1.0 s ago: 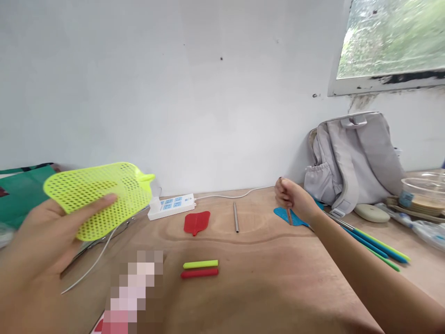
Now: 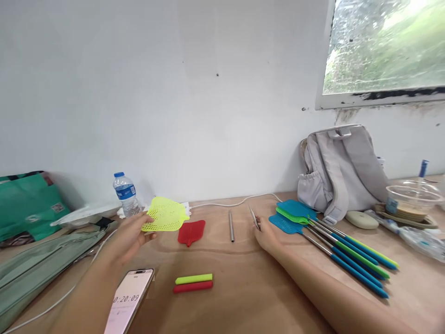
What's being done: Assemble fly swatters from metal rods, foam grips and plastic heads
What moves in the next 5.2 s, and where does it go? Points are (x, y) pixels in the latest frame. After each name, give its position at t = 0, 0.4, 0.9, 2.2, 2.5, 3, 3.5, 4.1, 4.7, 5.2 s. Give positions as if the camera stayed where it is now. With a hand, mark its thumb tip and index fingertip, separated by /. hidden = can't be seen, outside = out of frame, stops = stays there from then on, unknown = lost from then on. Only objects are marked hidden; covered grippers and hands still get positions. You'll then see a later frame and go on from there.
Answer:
yellow swatter head: (165, 214) (179, 219) (193, 228) (168, 243) stops
metal rod: (255, 221) (248, 222) (239, 228) stops
blue swatter head: (296, 209) (296, 209) (296, 209) (296, 209) (288, 183) (178, 192) (170, 178) (168, 176) (155, 183) (168, 189)
blue foam grip: (360, 250) (360, 250) (360, 250) (357, 248) (348, 236) (245, 258) (229, 272) (224, 261) (206, 235) (217, 250)
metal rod: hidden hidden hidden (323, 226) (319, 211) (219, 230) (196, 224) (199, 225) (185, 221) (195, 224)
left hand: (157, 220)/(157, 214) (172, 215)/(169, 212) (195, 222)/(193, 219) (237, 304)/(247, 315) (249, 292)/(255, 284) (210, 210)/(220, 228) (190, 199)/(195, 216) (186, 196)/(196, 217) (173, 194)/(182, 213) (184, 194)/(190, 213)
right hand: (253, 226)/(250, 219) (250, 235)/(246, 230) (243, 244)/(238, 236) (333, 236)/(337, 244) (331, 231)/(327, 232) (236, 241)/(237, 253) (213, 233)/(219, 254) (215, 233)/(222, 260) (200, 244)/(201, 250) (208, 237)/(216, 250)

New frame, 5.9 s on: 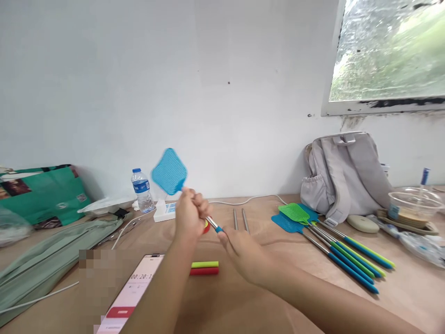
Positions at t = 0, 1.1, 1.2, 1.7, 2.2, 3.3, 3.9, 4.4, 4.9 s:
blue swatter head: (170, 172) (153, 159) (152, 158) (187, 168) (215, 181) (241, 197) (215, 183) (200, 204) (200, 224)
blue foam grip: hidden (195, 285) (194, 283) (196, 277) (202, 276) stops
metal rod: (204, 213) (160, 222) (156, 223) (167, 228) (191, 241) (255, 265) (253, 267) (276, 267) (275, 262)

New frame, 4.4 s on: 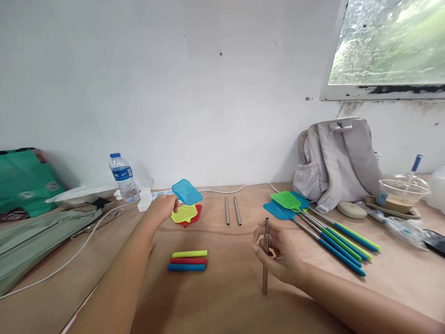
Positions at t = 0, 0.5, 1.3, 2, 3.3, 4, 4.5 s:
blue swatter head: (187, 192) (188, 213) stops
metal rod: (266, 256) (265, 250) (274, 253) (270, 248) (256, 228) (232, 211) (227, 211)
left hand: (177, 197)/(177, 207) (182, 210)/(178, 218) unknown
right hand: (255, 251)/(258, 234) (258, 241)/(265, 217) (268, 237)/(277, 225) (276, 220)/(272, 233) (253, 228)/(251, 216) (236, 208)/(233, 203) (226, 208)/(223, 204)

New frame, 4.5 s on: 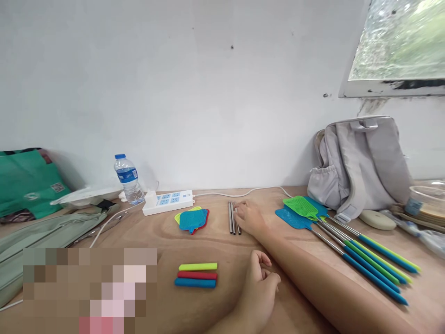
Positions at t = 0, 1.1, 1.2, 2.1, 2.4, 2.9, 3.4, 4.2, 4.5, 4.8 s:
green swatter head: (300, 207) (300, 207) (300, 207) (300, 207) (300, 207) (297, 202) (212, 151) (137, 113) (129, 101) (94, 105)
green foam grip: (381, 268) hidden hidden hidden (363, 248) (370, 250) (298, 218) (243, 203) (277, 235) (290, 237)
metal rod: (335, 233) (335, 233) (335, 233) (335, 233) (336, 230) (338, 230) (262, 195) (199, 180) (206, 187) (170, 192)
left hand: (271, 282)/(268, 265) (274, 279)/(269, 267) (273, 278)/(269, 267) (275, 277)/(271, 268) (276, 277)/(270, 268) (275, 277)/(271, 269) (252, 177)/(264, 190) (199, 151)/(204, 172) (204, 150)/(205, 178) unknown
right hand: (235, 214)/(233, 209) (335, 253)/(330, 250) (351, 249)/(349, 244) (351, 242)/(356, 249) (357, 237)/(360, 243) (349, 241)/(351, 244) (278, 218)/(267, 207) (213, 209)/(224, 204) (221, 236)/(230, 216) (255, 244)/(244, 238)

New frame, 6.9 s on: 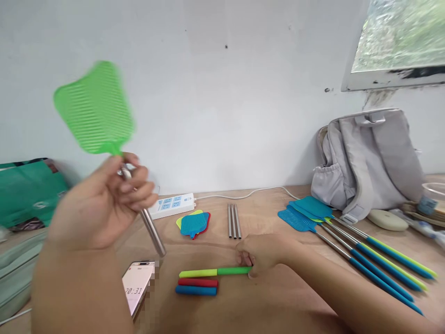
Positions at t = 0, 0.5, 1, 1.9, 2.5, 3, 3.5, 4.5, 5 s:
green swatter head: (95, 109) (273, 178) (268, 180) (276, 174) (215, 217) (192, 223) stops
metal rod: (143, 209) (238, 205) (265, 256) (249, 238) (187, 213) (132, 192) (230, 214) (241, 220) (239, 221)
left hand: (129, 161)/(134, 165) (252, 204)/(247, 221) (266, 202)/(268, 213) (224, 188)/(226, 216) unknown
right hand: (256, 285)/(242, 269) (258, 190)/(261, 205) (265, 181)/(277, 190) (273, 181)/(283, 188) (215, 228)/(225, 230) (203, 225)/(205, 226) (242, 245)/(237, 236) (252, 243)/(241, 233) (251, 244)/(237, 233)

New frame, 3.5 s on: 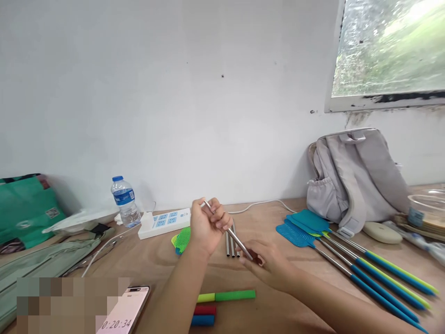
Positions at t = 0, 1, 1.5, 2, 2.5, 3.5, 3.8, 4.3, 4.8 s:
metal rod: (228, 230) (240, 237) stops
left hand: (208, 198)/(210, 213) (229, 268)/(232, 245) (228, 275)/(233, 246) (228, 276)/(233, 247) (228, 279)/(232, 248) (231, 277)/(238, 248) (231, 277)/(237, 249) (229, 279)/(234, 242) (228, 278)/(234, 245)
right hand: (241, 263)/(236, 253) (251, 262)/(240, 251) stops

